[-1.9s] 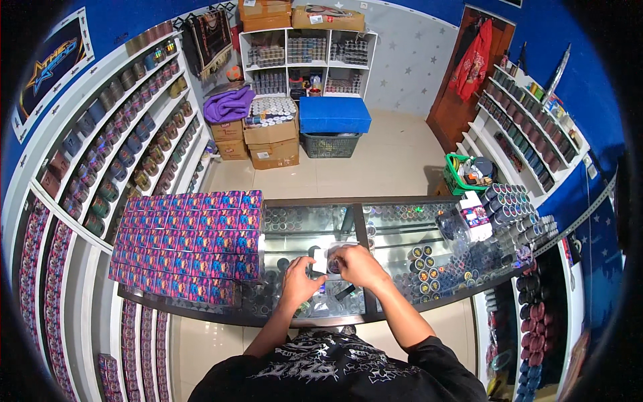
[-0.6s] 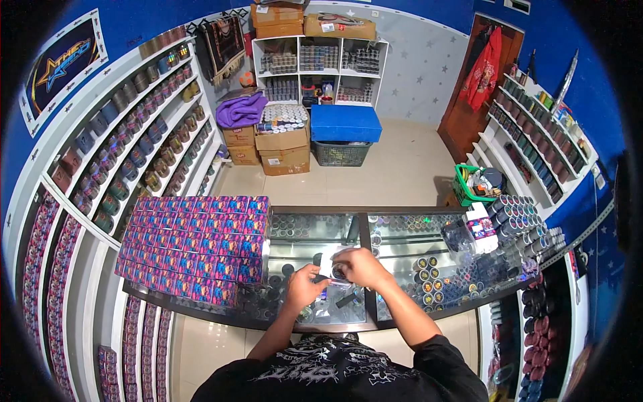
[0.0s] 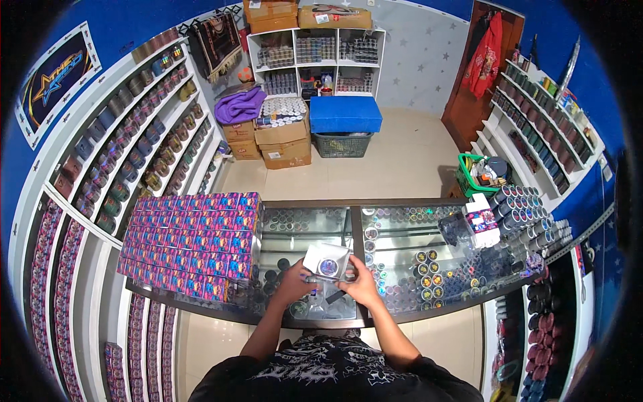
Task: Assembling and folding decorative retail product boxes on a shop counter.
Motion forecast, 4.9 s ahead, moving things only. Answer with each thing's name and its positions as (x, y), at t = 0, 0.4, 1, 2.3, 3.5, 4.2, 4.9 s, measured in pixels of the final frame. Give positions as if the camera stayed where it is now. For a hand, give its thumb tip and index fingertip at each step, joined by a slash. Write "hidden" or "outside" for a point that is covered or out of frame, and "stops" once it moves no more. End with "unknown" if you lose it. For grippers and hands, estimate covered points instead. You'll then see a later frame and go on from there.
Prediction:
small flat black strip: (335, 297) (335, 297) (335, 297) (321, 292) (322, 246) stops
left hand: (317, 284)/(312, 261) (325, 280)/(321, 258) (329, 274)/(325, 253) (302, 295)/(302, 283) (311, 258)/(314, 252) (317, 260)/(312, 247) (319, 261)/(314, 247)
right hand: (338, 284)/(349, 257) (341, 277)/(340, 250) (346, 266)/(342, 236) (327, 299)/(329, 294) (329, 252)/(331, 249) (331, 249)/(330, 243) (333, 247)/(329, 241)

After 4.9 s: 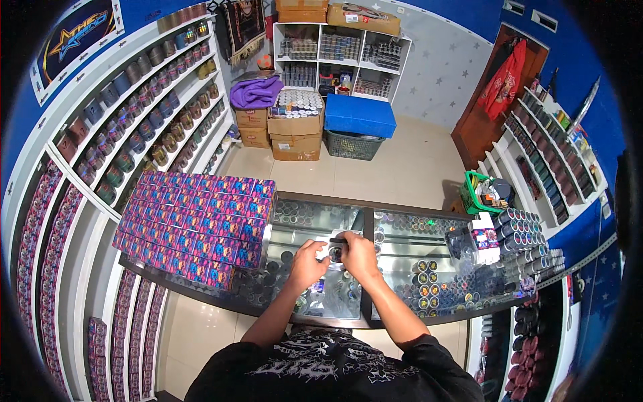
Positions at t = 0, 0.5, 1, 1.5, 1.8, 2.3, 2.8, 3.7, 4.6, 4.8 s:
right hand: (346, 246)/(342, 239) (342, 246)/(340, 240) (343, 250)/(339, 243) (337, 258)/(340, 252) (334, 256)/(337, 248) (333, 259)/(339, 251) (333, 258)/(339, 251) (338, 253)/(336, 246) (372, 283)/(381, 274) (375, 280)/(381, 270)

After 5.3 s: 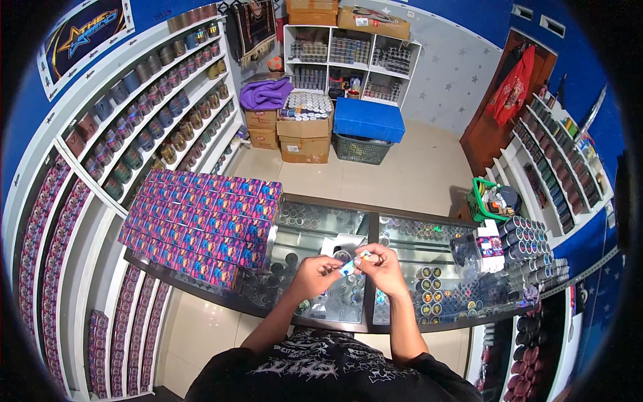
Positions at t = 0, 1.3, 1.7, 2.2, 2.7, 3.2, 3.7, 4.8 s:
small red and white sachet: (355, 263) (355, 248) (351, 249) hidden hidden hidden hidden hidden
left hand: (339, 272)/(340, 264) (330, 262)/(329, 249) (329, 265)/(328, 253) (335, 262)/(329, 252) (335, 264)/(331, 253) (336, 265)/(331, 254) (335, 264)/(329, 253) (300, 292)/(303, 274)
right hand: (357, 261)/(356, 251) (355, 245)/(349, 237) (357, 247)/(352, 240) (358, 249)/(354, 242) (351, 250)/(347, 247) (352, 252)/(348, 248) (362, 254)/(354, 251) (322, 292)/(328, 282)

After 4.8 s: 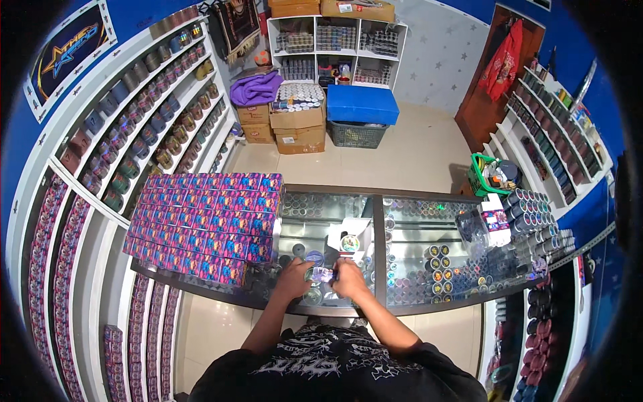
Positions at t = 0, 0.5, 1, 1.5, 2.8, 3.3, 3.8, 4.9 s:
small clear packet with purple label: (323, 274) (338, 267) (347, 240) (354, 243) (353, 244) (355, 244) (356, 244) hidden
left hand: (310, 282)/(312, 264) (330, 262)/(328, 265) (343, 240)/(343, 229) (342, 247)/(344, 234) (339, 248)/(341, 246) (339, 246)/(340, 244) (340, 254)/(338, 252) (343, 238)/(337, 234)
right hand: (333, 280)/(337, 269) (352, 267)/(351, 259) (357, 233)/(356, 233) (360, 238)/(357, 238) (362, 252)/(357, 247) (364, 260)/(364, 253) (361, 263)/(364, 254) (356, 239)/(361, 237)

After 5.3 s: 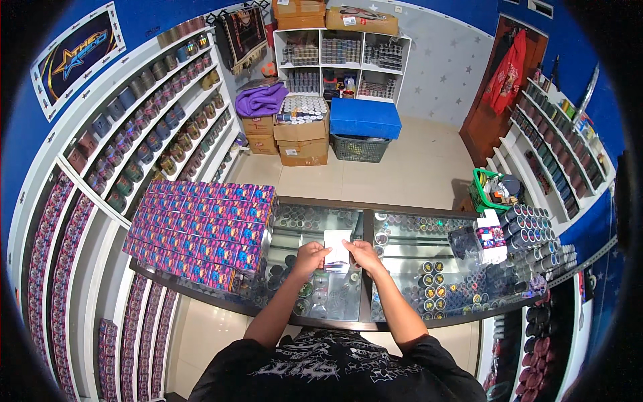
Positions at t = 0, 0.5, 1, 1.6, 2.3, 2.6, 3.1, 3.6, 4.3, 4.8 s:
left hand: (330, 246)/(325, 252) (328, 243)/(322, 250) (330, 247)/(320, 256) (330, 255)/(319, 265) (332, 263)/(316, 273) (333, 265)/(317, 275) (321, 238)/(324, 236) (334, 249)/(334, 245) (338, 247)/(336, 245) (339, 245)/(336, 246)
right hand: (344, 243)/(351, 253) (343, 241)/(350, 254) (343, 244)/(354, 259) (344, 252)/(354, 268) (343, 261)/(357, 274) (342, 264)/(357, 275) (358, 232)/(350, 235) (345, 249)/(346, 247) stops

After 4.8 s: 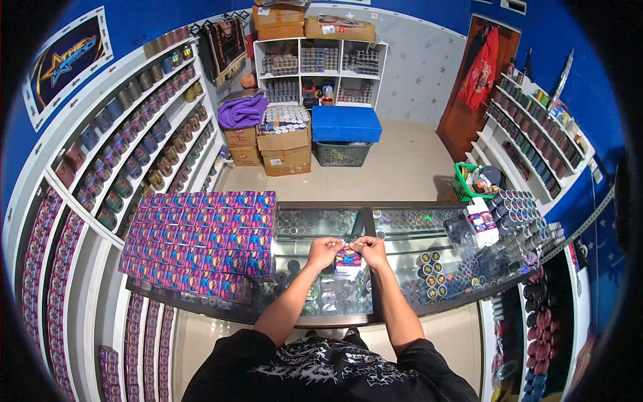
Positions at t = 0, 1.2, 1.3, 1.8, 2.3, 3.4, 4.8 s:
left hand: (343, 243)/(340, 244) (335, 267)/(332, 261) (339, 271)/(338, 264) (341, 269)/(342, 263) (340, 268)/(341, 264) (337, 268)/(334, 257) (335, 268)/(333, 264)
right hand: (350, 244)/(352, 245) (348, 269)/(349, 258) (348, 271)/(348, 258) (351, 268)/(349, 261) (354, 268)/(354, 263) stops

